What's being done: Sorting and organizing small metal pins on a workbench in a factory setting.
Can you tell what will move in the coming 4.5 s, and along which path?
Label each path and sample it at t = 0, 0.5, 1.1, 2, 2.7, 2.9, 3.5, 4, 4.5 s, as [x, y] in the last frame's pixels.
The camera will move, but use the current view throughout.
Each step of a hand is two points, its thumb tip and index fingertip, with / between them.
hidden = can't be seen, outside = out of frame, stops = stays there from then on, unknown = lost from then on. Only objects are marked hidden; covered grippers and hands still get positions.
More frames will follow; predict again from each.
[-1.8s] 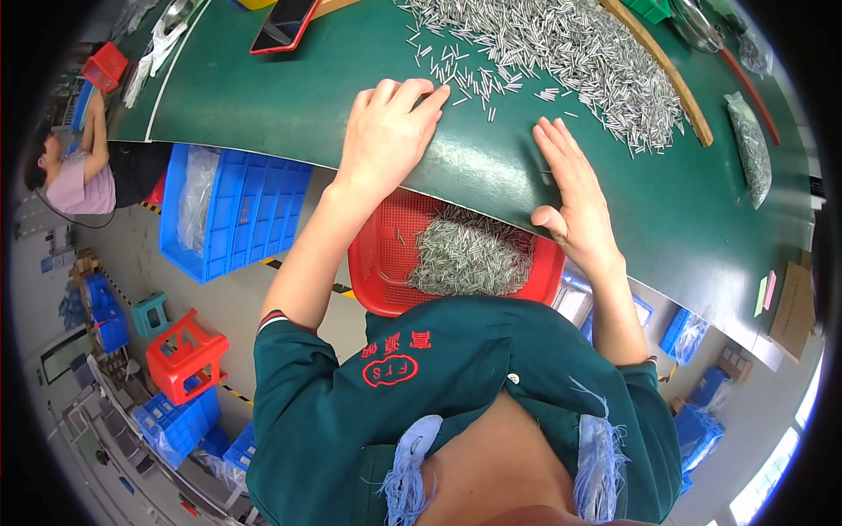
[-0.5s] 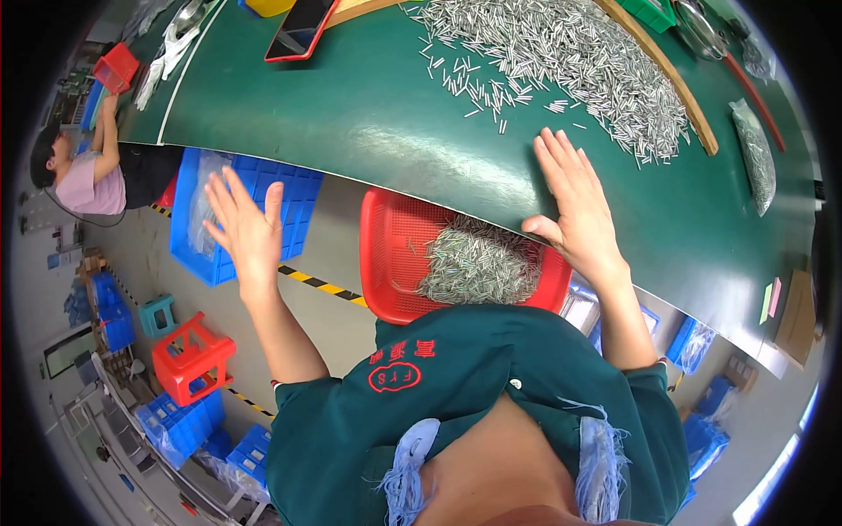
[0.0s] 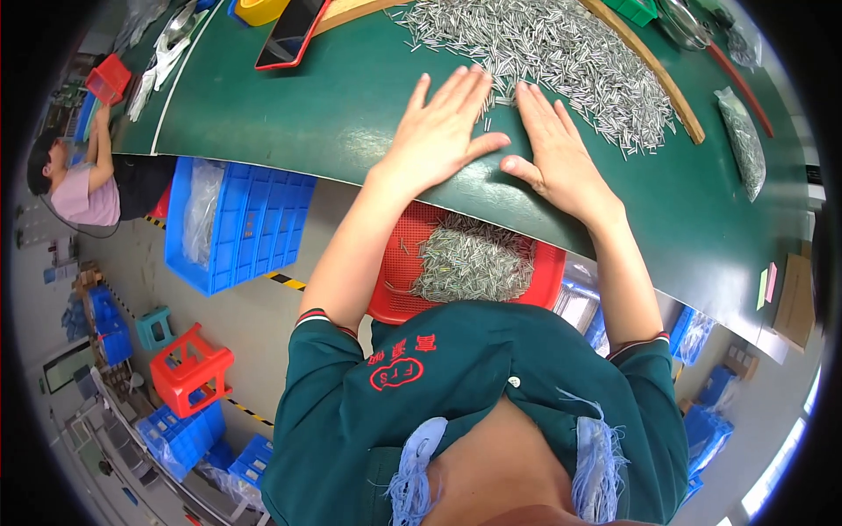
bunch of small silver metal pins: [492, 95] [488, 173] [494, 167] [496, 168] [506, 178] [506, 181] [486, 263] [531, 51] [498, 116]
left hand: [501, 139]/[486, 73] [496, 209]/[484, 150] [456, 230]/[460, 185] [488, 239]/[501, 195] [488, 233]/[491, 174] [489, 234]/[490, 166] [460, 272]/[467, 228] [522, 105]/[504, 35] [509, 170]/[495, 102]
right hand: [490, 170]/[520, 86] [473, 259]/[497, 153] [508, 277]/[534, 185] [508, 278]/[512, 190] [510, 245]/[542, 141] [507, 270]/[527, 145] [508, 305]/[488, 221] [535, 134]/[567, 63] [487, 218]/[498, 128]

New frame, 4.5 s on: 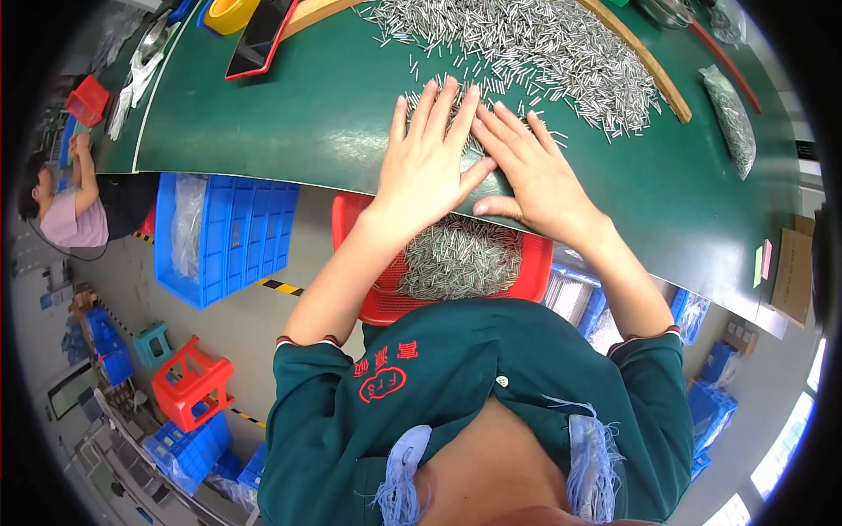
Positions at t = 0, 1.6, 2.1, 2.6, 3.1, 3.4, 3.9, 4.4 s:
bunch of small silver metal pins: [474, 105] [438, 112] [433, 113] [453, 130] [453, 128] [449, 127] [461, 126] [485, 182]
left hand: [490, 160]/[470, 91] [478, 213]/[452, 111] [435, 218]/[451, 193] [452, 207]/[489, 180] [448, 192]/[482, 157] [443, 190]/[472, 156] [469, 182]/[491, 151] [452, 206]/[481, 182]
right hand: [469, 211]/[475, 117] [497, 261]/[511, 166] [501, 269]/[501, 184] [497, 251]/[516, 158] [494, 251]/[511, 153] [493, 252]/[513, 153] [491, 246]/[514, 149] [495, 282]/[489, 187]

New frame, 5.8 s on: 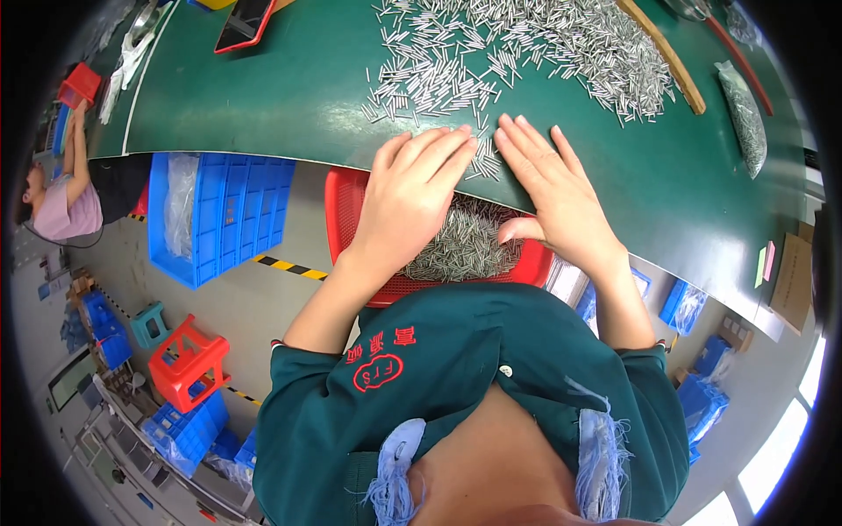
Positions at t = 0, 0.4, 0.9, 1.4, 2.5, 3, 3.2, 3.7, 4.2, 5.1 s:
bunch of small silver metal pins: [483, 155] [437, 84] [468, 139] [472, 150] [465, 171] [439, 66] [435, 73] [466, 129] [460, 139] [466, 162]
left hand: [445, 183]/[470, 148] [408, 183]/[432, 142] [482, 224]/[477, 148] [444, 218]/[433, 156] [471, 232]/[455, 149] [437, 239]/[426, 172] [434, 179]/[384, 98] [486, 249]/[462, 130] [459, 250]/[441, 158] [470, 257]/[467, 163]
right hand: [494, 246]/[500, 135] [495, 256]/[493, 144] [482, 251]/[488, 137] [500, 264]/[508, 159] [475, 261]/[466, 139] [485, 266]/[471, 169] [478, 202]/[499, 93] [484, 259]/[482, 134] [490, 262]/[485, 150] [483, 281]/[472, 145]

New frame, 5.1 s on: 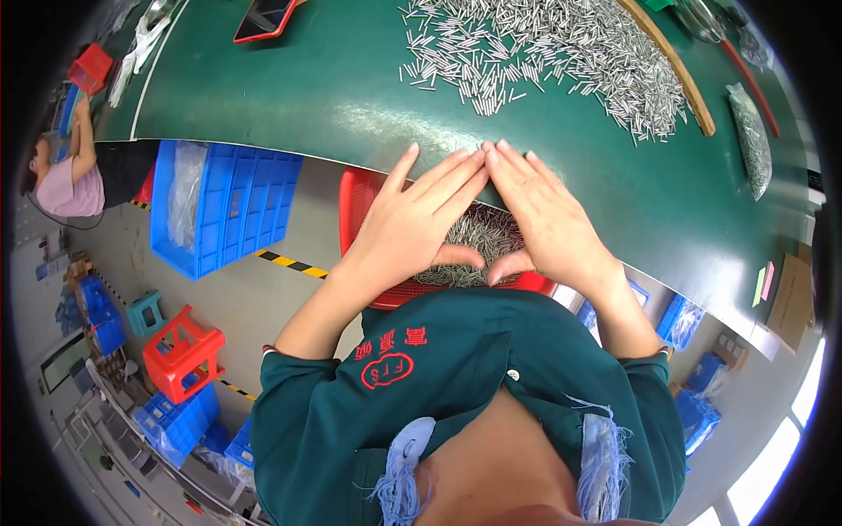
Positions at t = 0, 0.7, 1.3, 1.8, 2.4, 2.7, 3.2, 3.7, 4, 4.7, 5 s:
bunch of small silver metal pins: [483, 171] [491, 90] [479, 164] [473, 168] [478, 205] [460, 63] [490, 101] [483, 145] [486, 145] stops
left hand: [479, 265]/[482, 171] [503, 196]/[485, 96] [467, 262]/[455, 162] [454, 250]/[448, 168] [468, 268]/[472, 183] [452, 206]/[431, 110] [498, 225]/[484, 106] [468, 255]/[452, 153] [470, 261]/[465, 177] [485, 254]/[482, 170] [486, 262]/[484, 177]
right hand: [491, 289]/[489, 154] [491, 195]/[502, 89] [508, 272]/[515, 150] [503, 269]/[499, 165] [491, 279]/[484, 174] [513, 233]/[520, 131] [499, 227]/[498, 107] [513, 269]/[524, 156] [503, 276]/[506, 165] unknown

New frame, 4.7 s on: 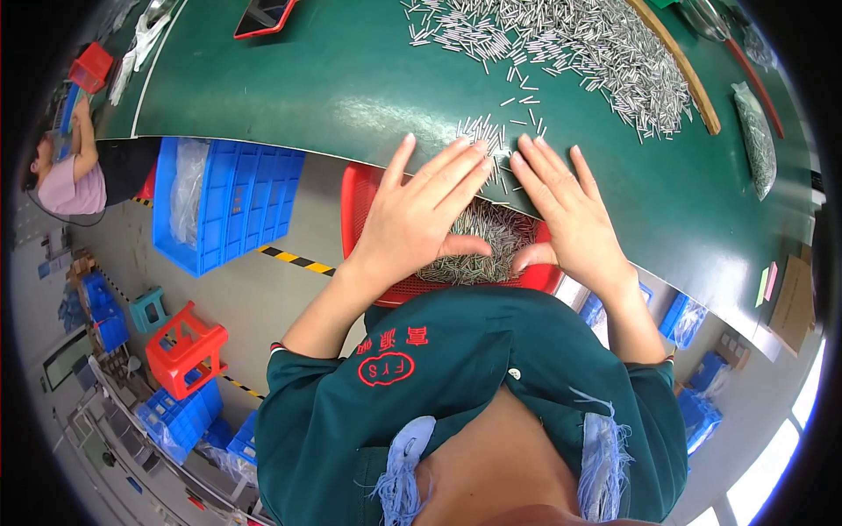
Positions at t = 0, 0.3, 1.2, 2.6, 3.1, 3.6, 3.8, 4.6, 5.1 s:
bunch of small silver metal pins: [489, 147] [493, 145] [474, 231] [488, 142] [494, 144] [491, 160] [490, 158] [479, 238] [521, 57]
left hand: [488, 251]/[485, 166] [489, 259]/[487, 173] [453, 267]/[463, 189] [471, 227]/[471, 175] [484, 223]/[486, 163] [487, 227]/[487, 148] [487, 192]/[468, 101] [465, 256]/[471, 164] [515, 121]/[517, 57]

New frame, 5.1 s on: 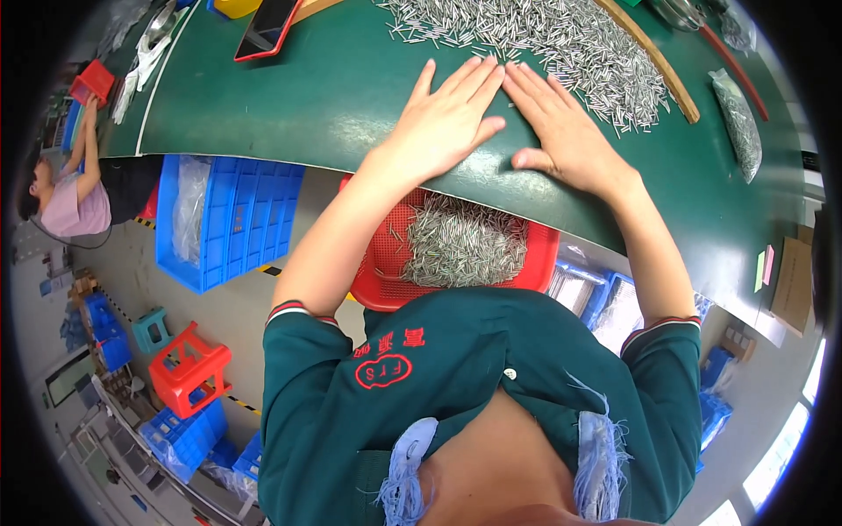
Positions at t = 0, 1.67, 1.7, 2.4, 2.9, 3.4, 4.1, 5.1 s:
bunch of small silver metal pins: [500, 68] [480, 152] [480, 152] [468, 162] [488, 156] [462, 235] [508, 78] [482, 64]
left hand: [499, 129]/[497, 68] [479, 252]/[476, 182] [479, 251]/[477, 181] [462, 224]/[435, 137] [504, 200]/[481, 104] [446, 250]/[453, 176] [515, 117]/[492, 38] [465, 152]/[445, 67]

